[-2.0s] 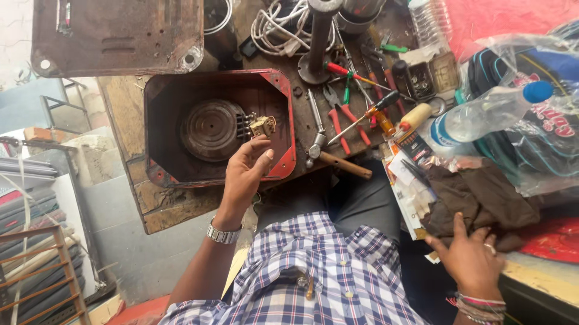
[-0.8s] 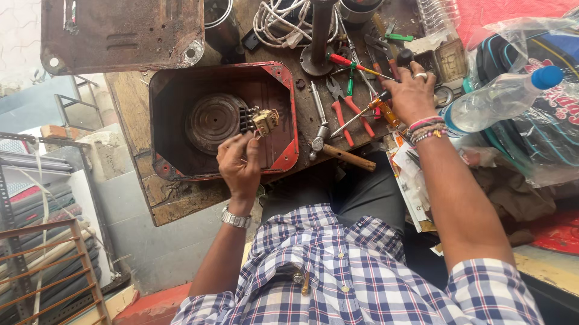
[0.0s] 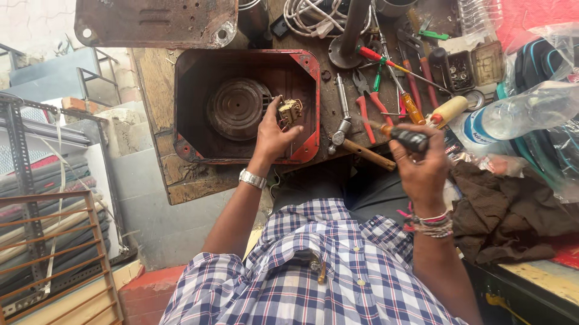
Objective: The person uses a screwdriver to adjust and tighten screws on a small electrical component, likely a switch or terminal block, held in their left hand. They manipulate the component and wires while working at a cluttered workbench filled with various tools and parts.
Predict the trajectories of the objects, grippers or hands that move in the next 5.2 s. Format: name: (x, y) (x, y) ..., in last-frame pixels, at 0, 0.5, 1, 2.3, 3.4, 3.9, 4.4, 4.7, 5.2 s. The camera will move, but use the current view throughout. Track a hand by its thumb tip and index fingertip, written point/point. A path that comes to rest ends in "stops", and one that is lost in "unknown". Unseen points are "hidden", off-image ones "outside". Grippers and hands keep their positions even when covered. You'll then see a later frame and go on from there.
screwdriver with black and amber handle: (389, 132) (355, 145) (353, 142) (344, 145) (340, 141) stops
left hand: (300, 128)/(279, 96) (286, 118)/(279, 107) (282, 118)/(272, 99) (295, 124)/(282, 99) stops
right hand: (392, 142)/(411, 129) (371, 159)/(387, 149) (365, 157)/(381, 147) (360, 156)/(373, 148) (355, 158)/(359, 143) (354, 159)/(367, 134) (356, 153)/(371, 127) (351, 158)/(371, 130) (349, 157)/(359, 140)

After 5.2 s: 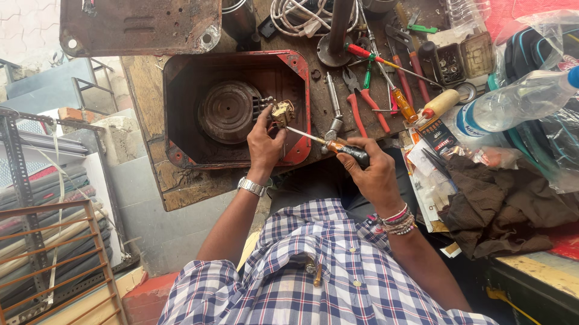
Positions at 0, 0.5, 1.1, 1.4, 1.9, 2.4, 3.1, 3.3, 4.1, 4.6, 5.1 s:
right hand: (341, 157)/(350, 140) (344, 156)/(350, 147) (345, 152)/(350, 143) (344, 152)/(355, 129) (345, 161)/(345, 148) (347, 161)/(348, 148) (349, 154)/(361, 130) (346, 152)/(362, 132) (353, 155)/(361, 135) (351, 148)/(355, 138) (345, 155)/(349, 138)

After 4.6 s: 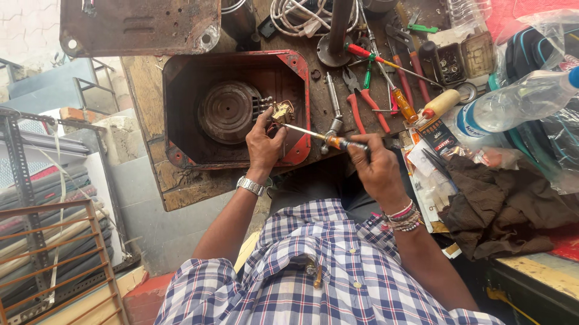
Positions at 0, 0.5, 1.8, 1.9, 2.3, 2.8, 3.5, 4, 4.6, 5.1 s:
left hand: (286, 127)/(273, 106) (285, 127)/(271, 106) (275, 121)/(272, 129) (275, 122)/(273, 129) (277, 122)/(275, 124) (276, 126)/(275, 130) (272, 131)/(275, 133) (274, 127)/(274, 130) stops
right hand: (349, 148)/(354, 138) (343, 155)/(347, 138) (343, 163)/(345, 153) (343, 161)/(346, 151) (341, 161)/(344, 152) (342, 158)/(345, 149) (341, 162)/(343, 153) (350, 161)/(351, 153) stops

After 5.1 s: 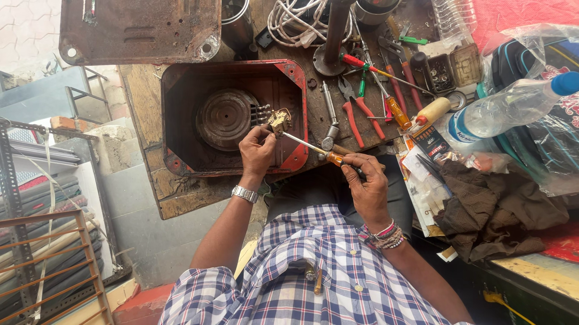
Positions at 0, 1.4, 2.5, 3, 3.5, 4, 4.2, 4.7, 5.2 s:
screwdriver with black and amber handle: (327, 154) (328, 151) (321, 151) (321, 144) (311, 150) (304, 150) (308, 151) (314, 146) (318, 145)
left hand: (273, 134)/(273, 137) (272, 135)/(272, 136) (277, 132)/(276, 129) (277, 134)/(275, 131) (277, 133)/(273, 125) (275, 135)/(273, 135) stops
right hand: (343, 168)/(344, 160) (347, 164)/(356, 144) (330, 171)/(335, 153) (328, 159)/(326, 145) (323, 163)/(321, 149) (319, 169)/(320, 156) (320, 170)/(321, 157) (323, 162)/(318, 148) (325, 159)/(323, 145)

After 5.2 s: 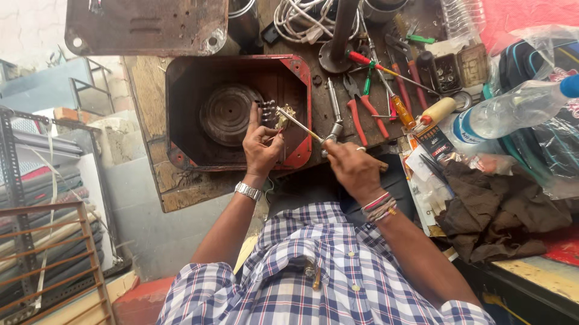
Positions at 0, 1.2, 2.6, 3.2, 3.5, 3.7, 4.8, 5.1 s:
screwdriver with black and amber handle: (321, 141) (308, 157) (331, 159) (329, 165) (327, 164) (326, 165) (326, 155) (324, 157)
right hand: (328, 155)/(326, 141) (320, 166)/(317, 155) (340, 179)/(345, 164) (337, 183)/(341, 168) (335, 181)/(337, 167) (335, 181)/(337, 168) (337, 164)/(340, 153) (328, 171)/(341, 150)

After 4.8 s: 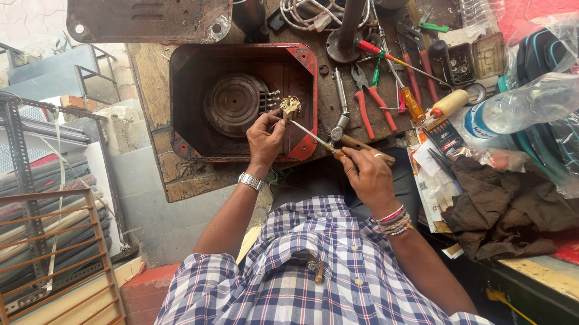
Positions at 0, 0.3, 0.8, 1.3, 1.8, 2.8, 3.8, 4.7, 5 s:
screwdriver with black and amber handle: (331, 149) (329, 152) (331, 150) (332, 142) (308, 145) (363, 149) (351, 105) stops
right hand: (342, 159)/(346, 147) (333, 165)/(346, 145) (334, 161)/(345, 146) (337, 160)/(346, 146) (321, 158)/(322, 141) (365, 171)/(375, 159) (352, 135)/(357, 116) (285, 122)/(291, 89) (284, 120)/(291, 86)

